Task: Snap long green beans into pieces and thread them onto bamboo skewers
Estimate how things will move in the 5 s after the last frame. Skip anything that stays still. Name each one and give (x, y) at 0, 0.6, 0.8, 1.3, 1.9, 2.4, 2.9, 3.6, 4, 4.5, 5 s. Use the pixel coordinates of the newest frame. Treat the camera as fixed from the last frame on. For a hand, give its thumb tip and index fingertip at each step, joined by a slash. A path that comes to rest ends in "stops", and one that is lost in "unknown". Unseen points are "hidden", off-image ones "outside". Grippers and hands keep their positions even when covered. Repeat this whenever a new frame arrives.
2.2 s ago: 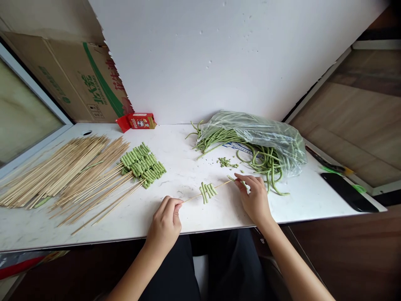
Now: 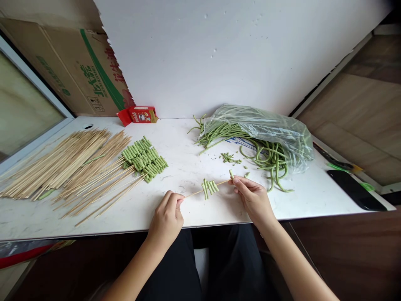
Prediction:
short green bean piece: (232, 176) (221, 186) (219, 185) (219, 185) (219, 186) (218, 184) (219, 186) (219, 187) (220, 187) hidden hidden
short green bean piece: hidden (246, 179) (248, 180) (240, 176) (236, 178) (235, 178) (234, 178) (233, 179) (231, 181) (221, 184) (221, 185)
right hand: (234, 180)/(228, 180) (227, 184)/(224, 186) (248, 174)/(248, 177) (242, 178)/(239, 181) (238, 179)/(234, 183) (237, 180)/(233, 182) (237, 180)/(233, 183) (235, 182)/(232, 182) (233, 183)/(229, 187) (249, 176)/(244, 171) (244, 176)/(244, 175)

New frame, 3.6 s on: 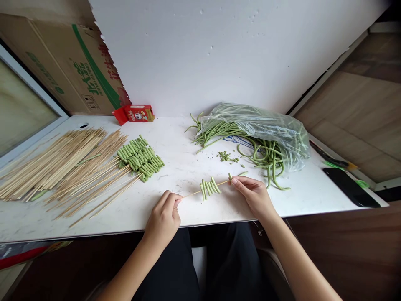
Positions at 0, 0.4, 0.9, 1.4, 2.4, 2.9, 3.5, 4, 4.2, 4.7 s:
short green bean piece: (230, 177) (227, 180) (217, 183) stops
short green bean piece: (243, 173) (243, 173) (243, 173) (239, 174) (234, 177) stops
right hand: (232, 181)/(229, 181) (230, 182)/(226, 186) (246, 174)/(241, 169) (241, 175)/(241, 173) (234, 180)/(232, 178) (234, 181)/(232, 179) (234, 182)/(234, 179) (231, 184)/(232, 182) (231, 185)/(232, 183) (233, 183)/(231, 182)

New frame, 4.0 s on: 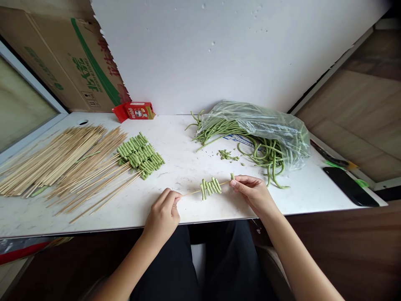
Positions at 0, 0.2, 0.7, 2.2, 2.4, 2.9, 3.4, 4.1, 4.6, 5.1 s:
bamboo skewer with green bean pieces: (208, 187) (208, 187) (207, 186) (206, 190) (208, 192) (208, 190) (174, 165) (174, 158) stops
short green bean piece: (232, 177) (233, 177) (232, 177) (232, 179) (223, 188) (222, 187) (184, 158) (186, 153) (181, 155) hidden
left hand: (174, 198)/(181, 201) (174, 197)/(181, 201) (174, 197)/(181, 200) (172, 197)/(178, 203) (174, 198)/(179, 204) (172, 199)/(180, 202) (151, 183)/(156, 184) (158, 175)/(160, 175) (164, 185)/(168, 182) (171, 188)/(177, 186)
right hand: (231, 182)/(232, 180) (231, 183)/(232, 181) (233, 181)/(231, 180) (231, 183)/(230, 186) (223, 190)/(223, 189) (221, 187)/(220, 187) (237, 173)/(232, 173) (231, 182)/(225, 183) (244, 159)/(239, 159) (240, 133)/(229, 125)

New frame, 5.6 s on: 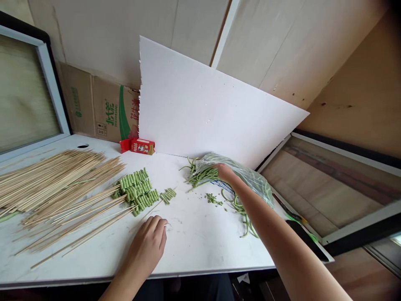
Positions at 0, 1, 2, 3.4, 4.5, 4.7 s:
long green bean: hidden hidden (217, 170) (184, 223) (186, 194) (212, 200)
left hand: (162, 228)/(168, 227) (162, 228)/(168, 228) (161, 230)/(167, 231) (171, 229)/(173, 221) (201, 188)/(212, 190) (206, 197)/(215, 200)
right hand: (211, 173)/(211, 168) (213, 171)/(210, 170) (223, 173)/(217, 169) (202, 210)/(205, 206) (215, 208)/(216, 199) (219, 207)/(219, 199)

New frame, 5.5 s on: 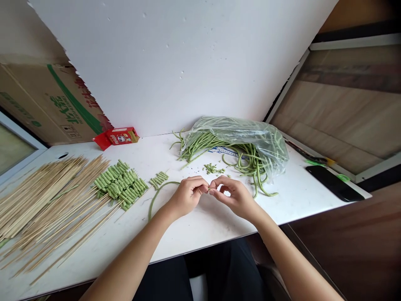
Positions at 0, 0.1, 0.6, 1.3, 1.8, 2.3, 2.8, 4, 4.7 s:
long green bean: (168, 183) (168, 183) (171, 181) (170, 182) (167, 182) (169, 185) (166, 189) (164, 192) (161, 194)
left hand: (209, 185)/(206, 195) (210, 186)/(205, 197) (205, 186)/(211, 187) (209, 187)/(208, 191) (205, 182)/(206, 182) (207, 187)/(207, 180) (208, 188)/(208, 185) (208, 191)/(208, 192) (205, 187)/(208, 191)
right hand: (211, 189)/(210, 190) (211, 191)/(210, 191) (212, 189)/(211, 188) (213, 191)/(212, 194) (229, 169)/(229, 157) (209, 188)/(207, 181) (210, 188)/(209, 186) (212, 190)/(209, 193) (212, 187)/(210, 190)

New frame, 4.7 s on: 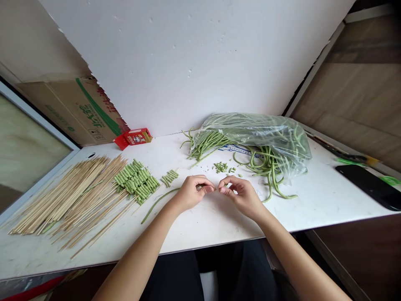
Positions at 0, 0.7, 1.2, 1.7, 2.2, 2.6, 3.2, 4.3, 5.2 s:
long green bean: (170, 191) (172, 194) (172, 197) (169, 203) (207, 181) (211, 186) (207, 186) (200, 185) (214, 185)
snapped green bean segment: (226, 186) (224, 196) stops
left hand: (213, 187)/(216, 191) (215, 189)/(214, 178) (215, 185)/(216, 184) (212, 191)/(215, 197) (211, 182)/(216, 181) (216, 189)/(216, 180) (215, 189)/(216, 186) stops

